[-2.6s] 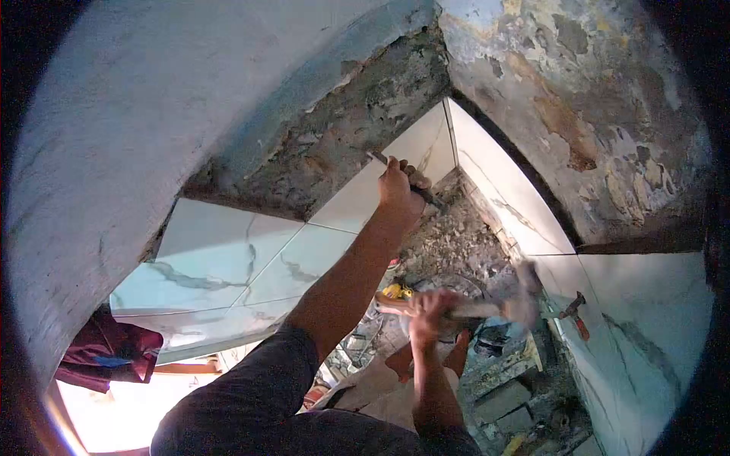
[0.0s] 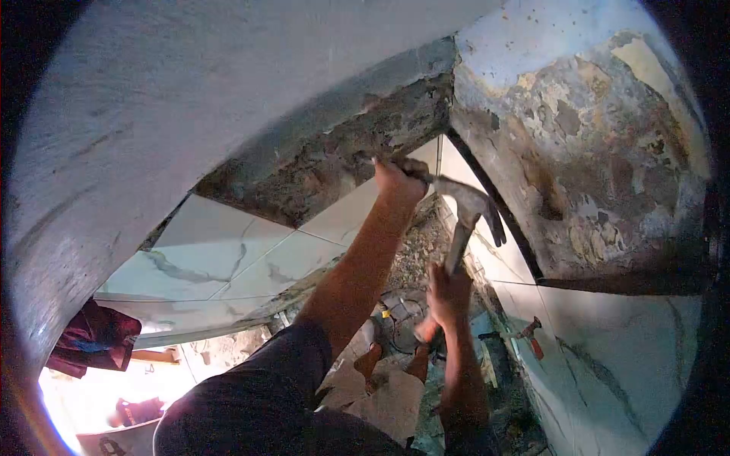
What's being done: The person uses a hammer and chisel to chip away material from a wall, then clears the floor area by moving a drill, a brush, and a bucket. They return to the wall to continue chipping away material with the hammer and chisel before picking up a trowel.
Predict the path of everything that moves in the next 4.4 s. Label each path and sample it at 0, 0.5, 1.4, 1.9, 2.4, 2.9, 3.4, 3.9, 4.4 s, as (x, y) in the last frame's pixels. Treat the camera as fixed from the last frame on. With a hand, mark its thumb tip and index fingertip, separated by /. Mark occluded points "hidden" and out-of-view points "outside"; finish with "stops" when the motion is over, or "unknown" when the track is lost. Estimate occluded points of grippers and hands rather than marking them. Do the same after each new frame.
claw hammer with orange handle: (459, 245) (536, 319) (500, 307) (464, 268) (493, 321) (526, 359) (481, 305) (504, 320) (509, 328)
steel chisel: (401, 170) (398, 183) (408, 173) (409, 170) (394, 201) (388, 180) (391, 176) (395, 165) (391, 192)
left hand: (381, 152)/(398, 155) (380, 166)/(400, 176) (388, 153)/(404, 159) (385, 149)/(413, 147) (384, 186)/(404, 196) (374, 161)/(395, 174) (373, 157)/(399, 167) (371, 148)/(393, 150) (385, 172)/(399, 189)
right hand: (431, 269)/(436, 280) (487, 308)/(496, 311) (435, 294)/(443, 284) (440, 276)/(442, 290) (459, 321)/(464, 332) (481, 331)/(481, 345) (436, 298)/(440, 313) (438, 288)/(441, 295) (472, 316)/(475, 332)

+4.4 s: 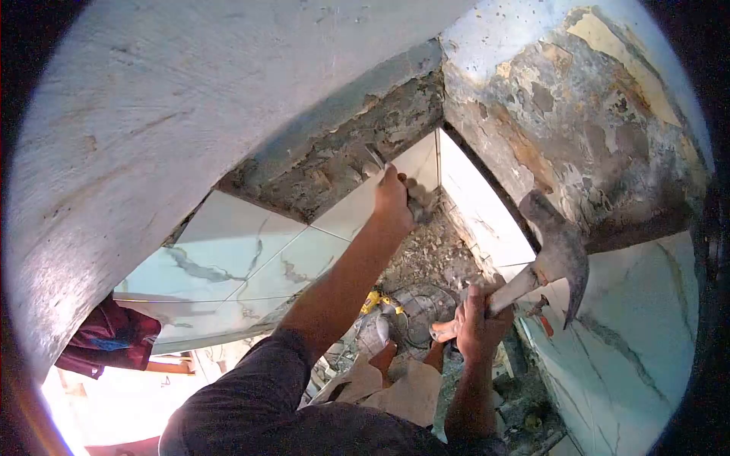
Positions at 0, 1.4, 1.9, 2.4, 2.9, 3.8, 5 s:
claw hammer with orange handle: (511, 293) (431, 245) (451, 353) (451, 400) (465, 423) (475, 405) (431, 303)
steel chisel: (394, 181) (385, 164) (345, 291) (333, 211) (350, 213) (377, 205) (407, 190)
left hand: (386, 164)/(400, 177) (383, 157)/(396, 162) (354, 293)/(355, 306) (343, 230)/(335, 227) (356, 226)/(350, 219) (381, 210)/(383, 217) (406, 178)/(416, 186)
right hand: (475, 284)/(480, 299) (419, 261)/(426, 265) (431, 370)/(451, 362) (426, 411)/(439, 413) (442, 424)/(448, 427) (452, 414)/(456, 411) (412, 300)/(415, 297)

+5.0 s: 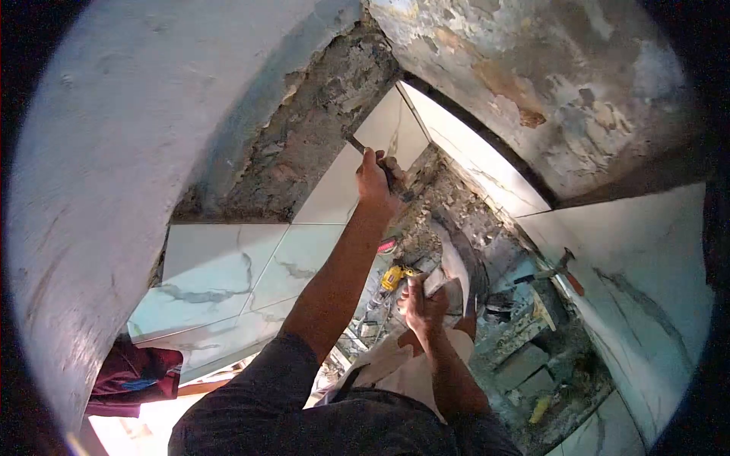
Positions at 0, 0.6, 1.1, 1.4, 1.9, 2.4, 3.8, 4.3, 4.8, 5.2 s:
claw hammer with orange handle: (433, 282) (443, 288) (418, 261) (435, 268) (439, 272) (421, 243) (434, 287) (329, 220) (258, 292) (278, 299)
steel chisel: (373, 161) (371, 169) (372, 161) (379, 162) (376, 160) (370, 153) (316, 159) (275, 177) (288, 153) (286, 152)
left hand: (368, 147)/(382, 153) (363, 153)/(374, 164) (367, 146)/(378, 156) (370, 142)/(383, 152) (364, 143)/(378, 153) (366, 142)/(379, 153) (313, 146)/(320, 157) (280, 140)/(295, 142) (294, 130)/(301, 131) (292, 130)/(306, 135)
right hand: (410, 282)/(415, 277) (421, 273)/(417, 283) (390, 274)/(404, 267) (400, 259)/(403, 269) (412, 270)/(412, 258) (401, 252)/(404, 243) (411, 303)/(424, 285) (343, 252)/(354, 245) (297, 304)/(301, 283) (307, 282)/(310, 272)

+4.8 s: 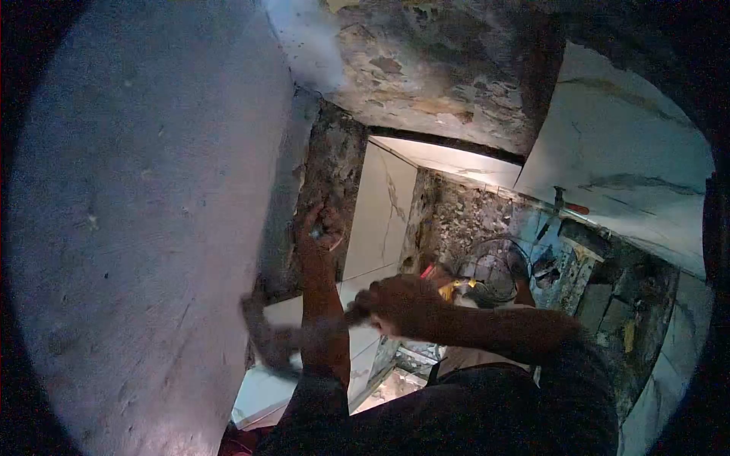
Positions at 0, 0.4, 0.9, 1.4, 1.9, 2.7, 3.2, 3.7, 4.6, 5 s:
claw hammer with orange handle: (342, 319) (358, 315) (361, 281) (378, 255) (388, 293) (490, 293) (428, 356) (439, 359) (441, 422) (468, 415)
steel chisel: (318, 226) (317, 226) (316, 230) (316, 225) (320, 229) (386, 277) (422, 327) (412, 324) (365, 252) (367, 202)
left hand: (315, 208)/(321, 207) (313, 209)/(326, 208) (308, 213)/(322, 208) (310, 209)/(318, 212) (324, 208)/(328, 217) (392, 277)/(394, 285) (428, 352)/(430, 336) (428, 349)/(436, 343) (421, 426)/(425, 423) (449, 420)/(454, 418)
right hand: (372, 316)/(369, 301) (372, 296)/(372, 288) (379, 285)/(379, 277) (384, 262)/(391, 258) (409, 298)/(408, 284) (483, 309)/(490, 303) (438, 370)/(456, 350) (410, 335)/(419, 338) (369, 257)/(364, 244) (370, 207)/(372, 196)

